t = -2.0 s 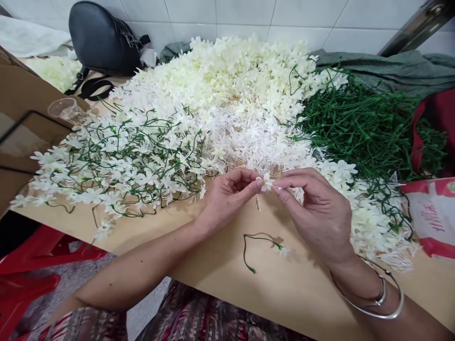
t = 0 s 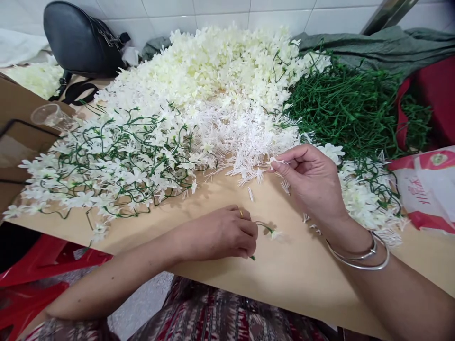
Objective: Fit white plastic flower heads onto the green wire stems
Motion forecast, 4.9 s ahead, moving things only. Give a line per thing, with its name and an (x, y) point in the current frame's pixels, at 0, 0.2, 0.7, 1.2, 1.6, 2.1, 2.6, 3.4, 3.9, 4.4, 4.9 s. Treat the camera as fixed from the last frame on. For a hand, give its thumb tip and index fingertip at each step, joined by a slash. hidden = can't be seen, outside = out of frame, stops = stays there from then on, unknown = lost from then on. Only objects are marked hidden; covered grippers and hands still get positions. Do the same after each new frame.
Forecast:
green wire stem with white flower: (257, 224) (260, 220) (252, 234) (244, 217) (245, 222) (243, 215) (241, 204) (235, 215) (236, 215) (237, 214) (238, 211)
white plastic flower head: (274, 163) (274, 160) (272, 161) (259, 178) (236, 210) (249, 185) (254, 176) (251, 187) (244, 189) (243, 190) (250, 189)
left hand: (253, 257)/(248, 259) (261, 255)/(258, 252) (259, 228)/(268, 235) (242, 191)/(251, 190) (243, 204)/(251, 199) (241, 192)/(249, 183) (243, 190)/(242, 181) (248, 190)/(241, 191) stops
right hand: (269, 162)/(277, 164) (270, 161)/(279, 161) (269, 162)/(277, 162) (255, 179)/(258, 177) (240, 208)/(236, 217) (252, 186)/(250, 187) (252, 179)/(259, 176) (245, 190)/(252, 186) (242, 191)/(248, 190) (240, 190)/(248, 191) (244, 189)/(250, 187)

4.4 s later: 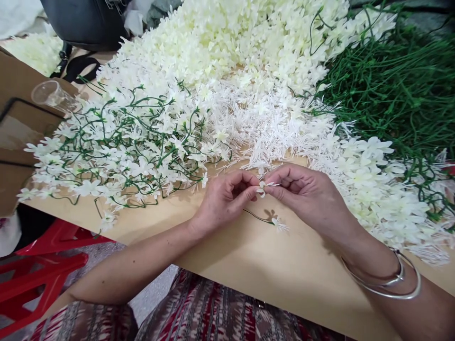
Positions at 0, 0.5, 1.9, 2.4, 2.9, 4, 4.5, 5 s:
white plastic flower head: (262, 188) (270, 187) (267, 185) (263, 186) (270, 183) (269, 187) hidden hidden
left hand: (269, 190)/(258, 191) (272, 190)/(261, 190) (269, 188)/(259, 190) (264, 186)/(258, 190) (269, 191)/(262, 186) (273, 189)/(262, 193) (194, 159)/(176, 111) (253, 173)/(259, 169)
right hand: (259, 188)/(267, 190) (264, 187)/(270, 185) (263, 188)/(267, 189) (262, 186)/(267, 191) (265, 185)/(270, 185) (263, 187)/(268, 185) (277, 177)/(276, 179) (270, 178)/(266, 183)

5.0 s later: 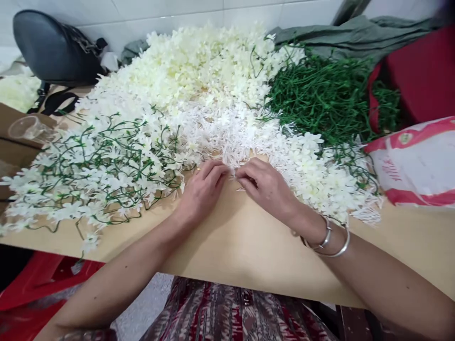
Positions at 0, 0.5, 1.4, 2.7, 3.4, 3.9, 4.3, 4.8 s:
white plastic flower head: hidden hidden hidden hidden (237, 159) (238, 165) (243, 167) (246, 167)
left hand: (225, 175)/(230, 172) (224, 175)/(232, 171) (224, 174)/(232, 173) (255, 123)/(254, 127) (229, 156)/(236, 157) (238, 165)/(233, 155) (247, 170)/(242, 163) (241, 172)/(249, 167)
right hand: (239, 177)/(237, 182) (246, 164)/(236, 161) (243, 167)/(231, 165) (248, 163)/(245, 165) (254, 163)/(249, 162) (249, 167)/(253, 165) (248, 169)/(251, 172) (244, 167)/(249, 161)

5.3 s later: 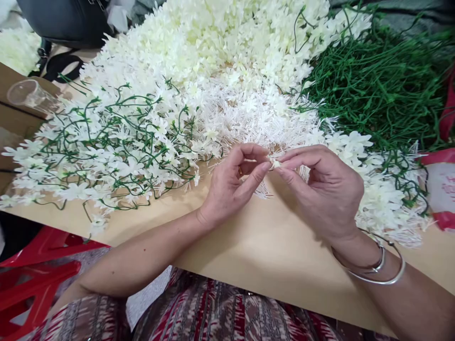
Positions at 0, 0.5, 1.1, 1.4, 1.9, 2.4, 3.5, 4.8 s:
white plastic flower head: (274, 164) (276, 164) (265, 202) (248, 239) (252, 234) (260, 221) (297, 189) (291, 194)
green wire stem: hidden hidden hidden hidden (321, 81) (289, 107) (284, 173) (287, 178)
green wire stem: hidden hidden hidden hidden hidden (306, 107) (313, 176) (285, 159)
left hand: (273, 168)/(266, 160) (271, 165)/(270, 165) (276, 134)/(276, 128) (290, 116)/(303, 107) (308, 87)/(312, 93) (291, 102)/(279, 109) (292, 168)/(269, 169) (286, 192)/(283, 196)
right hand: (278, 167)/(281, 171) (281, 168)/(284, 172) (266, 203)/(266, 211) (258, 235)/(249, 244) (260, 230)/(254, 238) (273, 217)/(266, 224) (303, 192)/(297, 184) (285, 192)/(283, 175)

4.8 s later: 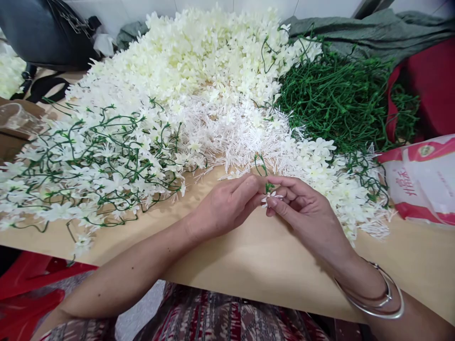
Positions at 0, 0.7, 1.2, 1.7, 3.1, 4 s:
white plastic flower head: (269, 199) (267, 201) (276, 219) (280, 188) (270, 200) (275, 194)
green wire stem: (264, 185) (263, 184) (234, 163) hidden (257, 199) (258, 183)
green wire stem: (262, 168) (278, 178) (304, 227) (265, 168) stops
left hand: (264, 198)/(262, 202) (271, 194)/(258, 195) (241, 152)/(230, 163) (254, 164)/(247, 169) (278, 198)/(267, 201) (267, 182)/(261, 190)
right hand: (264, 198)/(262, 182) (262, 203)/(265, 201) (275, 220)/(280, 226) (282, 194)/(283, 177) (269, 198)/(273, 202) (275, 193)/(278, 191)

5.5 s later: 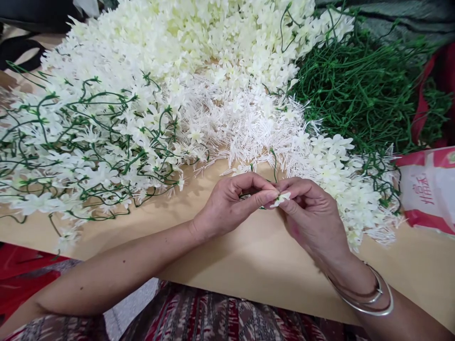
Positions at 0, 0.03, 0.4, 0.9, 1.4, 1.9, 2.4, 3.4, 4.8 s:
white plastic flower head: (282, 199) (281, 198) (280, 195) (284, 187) (281, 196) (260, 138) (236, 180) (202, 237) (200, 238)
green wire stem: (249, 195) (248, 195) (247, 196) (256, 187) (256, 192) (247, 182) (242, 182) (206, 204) (208, 207)
left hand: (290, 197)/(275, 203) (290, 197)/(275, 203) (289, 195)/(274, 200) (280, 185)/(275, 190) (279, 192)/(275, 199) (255, 155)/(253, 157) (261, 163)/(257, 175) (237, 163)/(229, 167) (254, 157)/(247, 164)
right hand: (276, 200)/(283, 202) (276, 200)/(283, 202) (275, 197)/(284, 196) (285, 197)/(295, 178) (278, 195)/(282, 197) (296, 186)/(298, 175) (269, 192)/(264, 189) (274, 152)/(281, 155) (252, 164)/(252, 167)

